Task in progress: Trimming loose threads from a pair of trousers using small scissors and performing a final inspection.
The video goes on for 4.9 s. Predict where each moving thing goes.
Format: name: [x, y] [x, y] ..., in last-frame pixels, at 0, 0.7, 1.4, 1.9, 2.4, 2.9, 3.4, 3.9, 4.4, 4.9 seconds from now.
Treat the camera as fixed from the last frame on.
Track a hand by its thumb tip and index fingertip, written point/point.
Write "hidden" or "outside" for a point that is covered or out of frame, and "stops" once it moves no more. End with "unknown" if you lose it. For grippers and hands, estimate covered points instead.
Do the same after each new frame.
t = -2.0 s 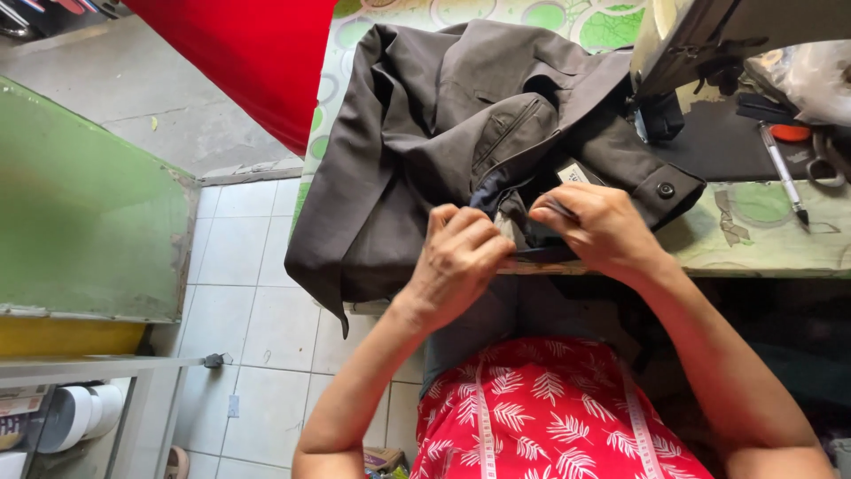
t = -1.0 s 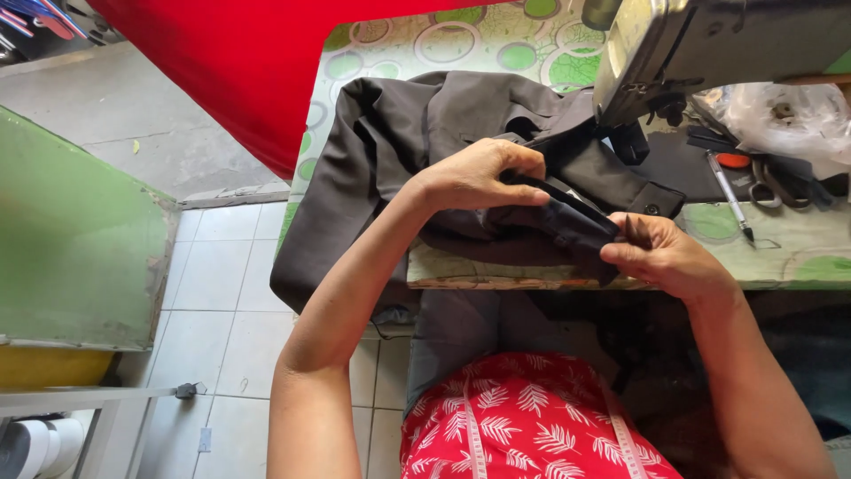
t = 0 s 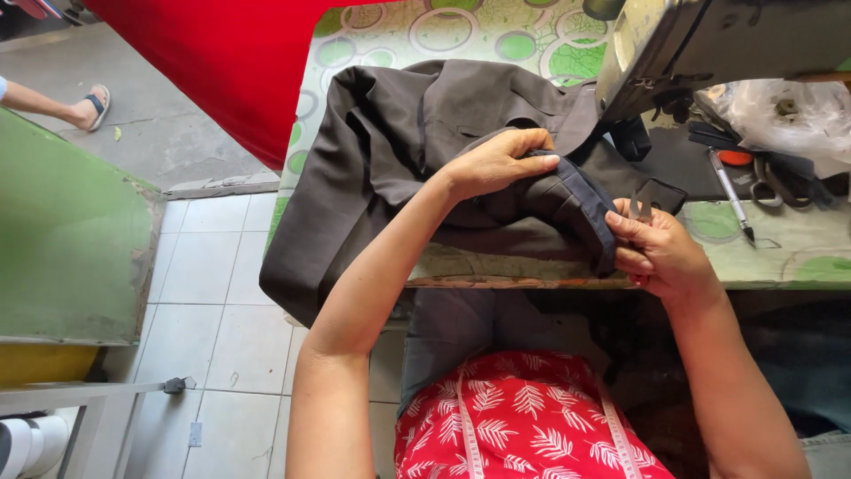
dark gray trousers: [445, 153] [439, 161] [426, 162] [428, 159] [431, 166] [433, 163] [431, 162] stops
small thread snips: [641, 217] [484, 330] [538, 242] [520, 234] [466, 209] [492, 212] [498, 214] [497, 207] [489, 220] [465, 269]
left hand: [559, 161]/[548, 168] [394, 220]/[399, 215] [408, 217]/[413, 210] [451, 237]/[446, 206] [413, 218]/[413, 215] [418, 218]/[430, 209] [436, 242]/[430, 236] [437, 263]/[422, 231] [421, 252]/[405, 231] [438, 265]/[412, 236]
right hand: [607, 214]/[619, 229] [482, 325]/[456, 292] [528, 260]/[516, 217] [504, 241]/[484, 218] [439, 235]/[438, 216] [469, 229]/[469, 223] [475, 230]/[473, 228] [467, 226]/[465, 219] [461, 230]/[460, 216] [461, 264]/[447, 252]

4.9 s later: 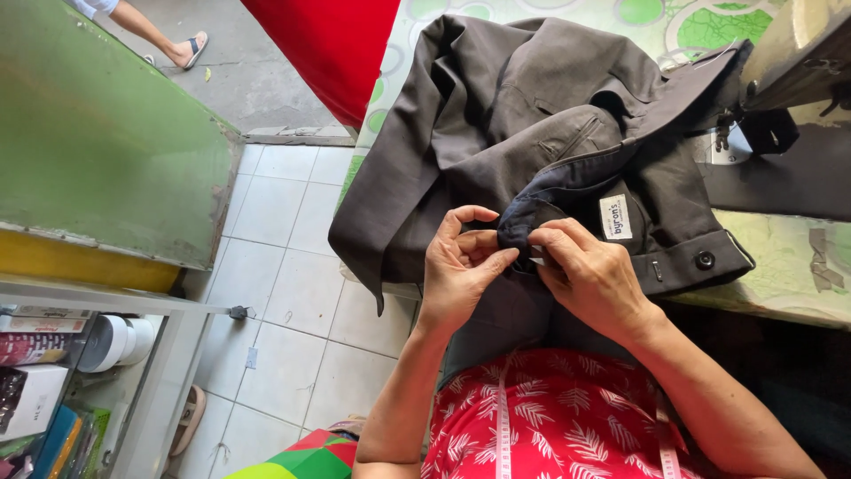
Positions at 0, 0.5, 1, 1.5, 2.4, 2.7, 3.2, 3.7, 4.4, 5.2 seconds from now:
small thread snips: [545, 261] [567, 241] [561, 240] [579, 224] [591, 234] [590, 260] [570, 279] [562, 290] [576, 280] [625, 201]
left hand: [517, 252]/[493, 217] [506, 245]/[489, 222] [510, 245]/[502, 223] [528, 244]/[520, 218] [528, 254]/[525, 223] [527, 264]/[535, 237] [521, 240]/[516, 226] [523, 241]/[509, 234] [539, 255]/[514, 237] [574, 204]/[572, 202]
right hand: [540, 254]/[529, 239] [548, 235]/[542, 225] [534, 237]/[533, 236] [556, 232]/[550, 242] [543, 253]/[545, 216] [546, 260]/[545, 254] [550, 262]/[540, 266] [533, 287]/[536, 270] [549, 273]/[551, 265] [594, 195]/[597, 189]

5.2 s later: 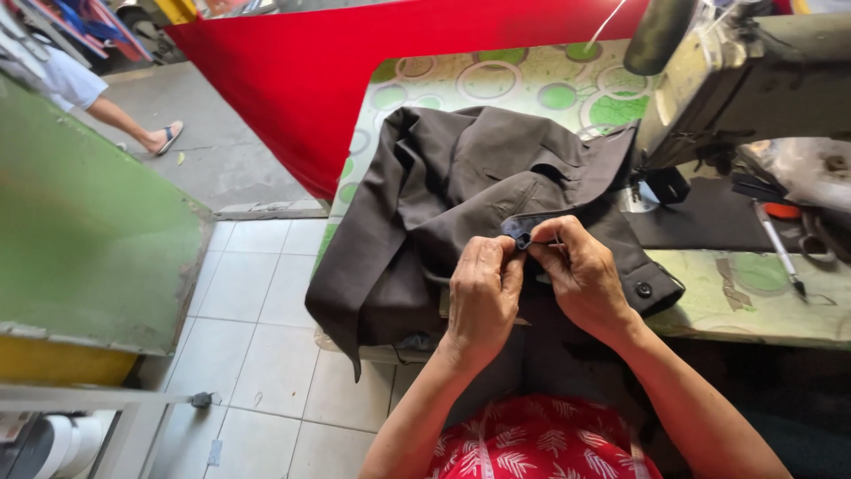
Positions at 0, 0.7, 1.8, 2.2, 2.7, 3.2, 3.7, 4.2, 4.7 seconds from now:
dark gray trousers: [468, 213] [487, 199] [510, 187] [503, 181] [497, 182] [498, 184] stops
small thread snips: [560, 246] [593, 194] [589, 217] [572, 219] [563, 226] [562, 228] [561, 229] stops
left hand: [518, 251]/[515, 250] [553, 215]/[552, 217] [549, 222]/[549, 226] [551, 222]/[547, 227] [548, 222]/[546, 229] [547, 227]/[543, 231] stops
right hand: [535, 244]/[537, 238] [566, 211]/[567, 211] [563, 217]/[564, 211] [568, 231]/[569, 217] [570, 231]/[567, 225] [567, 236]/[565, 230] [567, 237]/[564, 227] [569, 248]/[571, 246] [575, 242]/[574, 249]

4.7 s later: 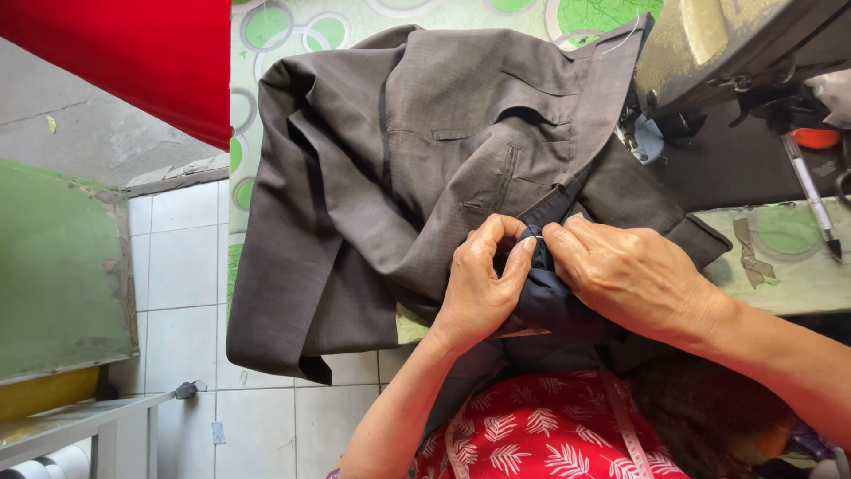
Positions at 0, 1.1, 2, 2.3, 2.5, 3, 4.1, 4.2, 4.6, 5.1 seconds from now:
dark gray trousers: [448, 182] [451, 182] [449, 183] [449, 184] [450, 184] [454, 183] [464, 182] stops
small thread snips: [543, 237] [567, 222] [554, 250] [551, 250] [551, 249] [553, 250] [574, 243] [571, 244] [555, 235] [567, 223]
left hand: [529, 244]/[526, 248] [526, 240]/[527, 242] [528, 253]/[525, 254] [527, 256]/[522, 256] [527, 256]/[522, 256] [527, 254]/[523, 255] [535, 264]/[529, 264] [543, 260]/[531, 264] [521, 253]/[516, 260] [524, 252]/[518, 261]
right hand: [567, 247]/[567, 258] [551, 225]/[559, 228] [560, 264]/[563, 256] [557, 263]/[561, 253] [555, 265]/[554, 248] [552, 265]/[551, 250] [547, 259]/[550, 254] [546, 251]/[554, 251] [540, 243]/[559, 245] [562, 245]/[572, 221]

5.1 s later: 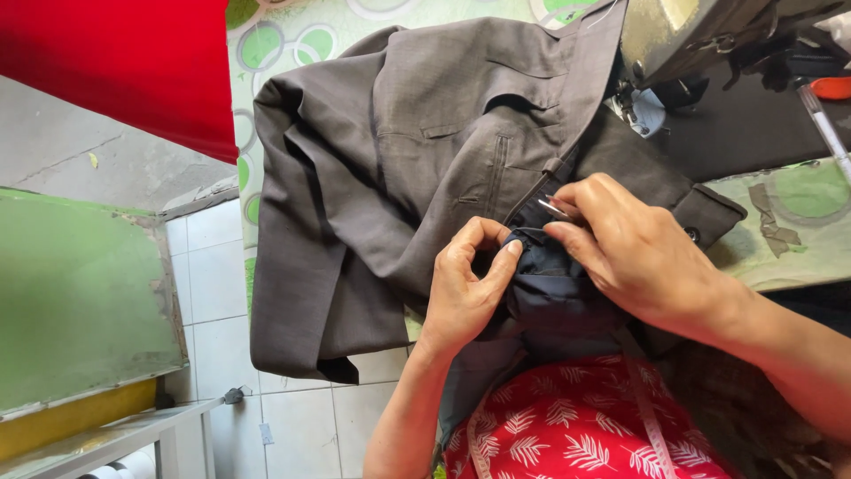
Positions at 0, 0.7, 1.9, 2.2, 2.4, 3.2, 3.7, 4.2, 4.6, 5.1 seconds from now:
dark gray trousers: [451, 178] [451, 180] [448, 180] [449, 179] [451, 178] [450, 176] [450, 178] [447, 181] [445, 185] [425, 195]
small thread snips: [557, 210] [538, 244] [561, 233] [545, 225] [554, 219] [536, 248] [533, 247] [565, 233] [578, 237] [485, 351]
left hand: [515, 244]/[510, 253] [517, 247]/[514, 253] [524, 260]/[516, 259] [517, 251]/[513, 254] [518, 248]/[514, 251] [517, 248]/[511, 253] [517, 253]/[511, 255] [515, 266]/[509, 271] [500, 287]/[496, 284] [437, 295]/[446, 288]
right hand: [553, 233]/[562, 208] [550, 259]/[549, 248] [536, 253]/[541, 233] [538, 237]/[533, 225] [536, 234]/[537, 216] [544, 266]/[542, 251] [539, 262]/[541, 254] [538, 256]/[547, 242] [543, 262]/[546, 257] [483, 357]/[460, 332]

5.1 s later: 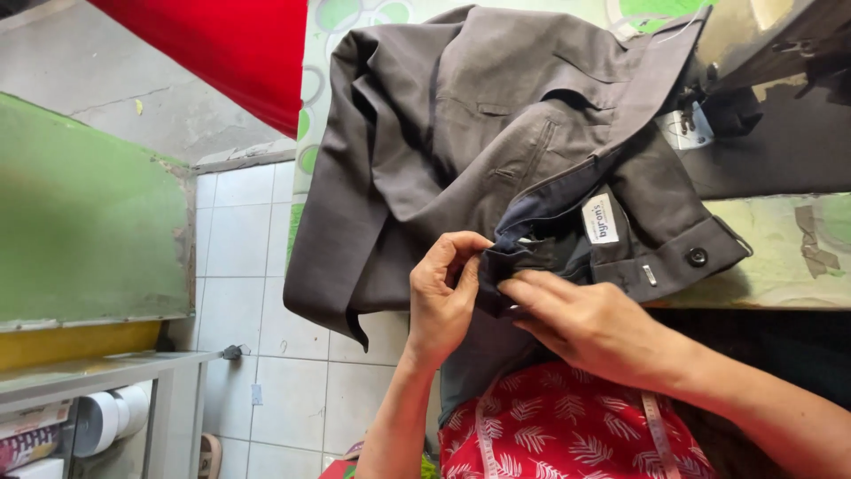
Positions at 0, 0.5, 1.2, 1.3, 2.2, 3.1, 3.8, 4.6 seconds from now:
dark gray trousers: [489, 154] [472, 158] [464, 164] [464, 164] [479, 155] [486, 152] stops
small thread snips: [520, 310] [508, 302] [540, 262] [522, 252] [554, 200] [530, 247] [545, 230] [545, 229]
left hand: [481, 253]/[492, 246] [473, 266]/[480, 263] [482, 274]/[480, 280] [484, 272]/[481, 275] [502, 248]/[502, 251] [508, 248]/[507, 252] [508, 251]/[505, 257] [511, 256]/[508, 260]
right hand: [516, 316]/[500, 288] [516, 295]/[502, 295] [514, 272]/[508, 242] [501, 272]/[494, 249] [528, 221]/[541, 219] [540, 259]/[532, 245] [545, 245]/[547, 233] [531, 244]/[535, 231]

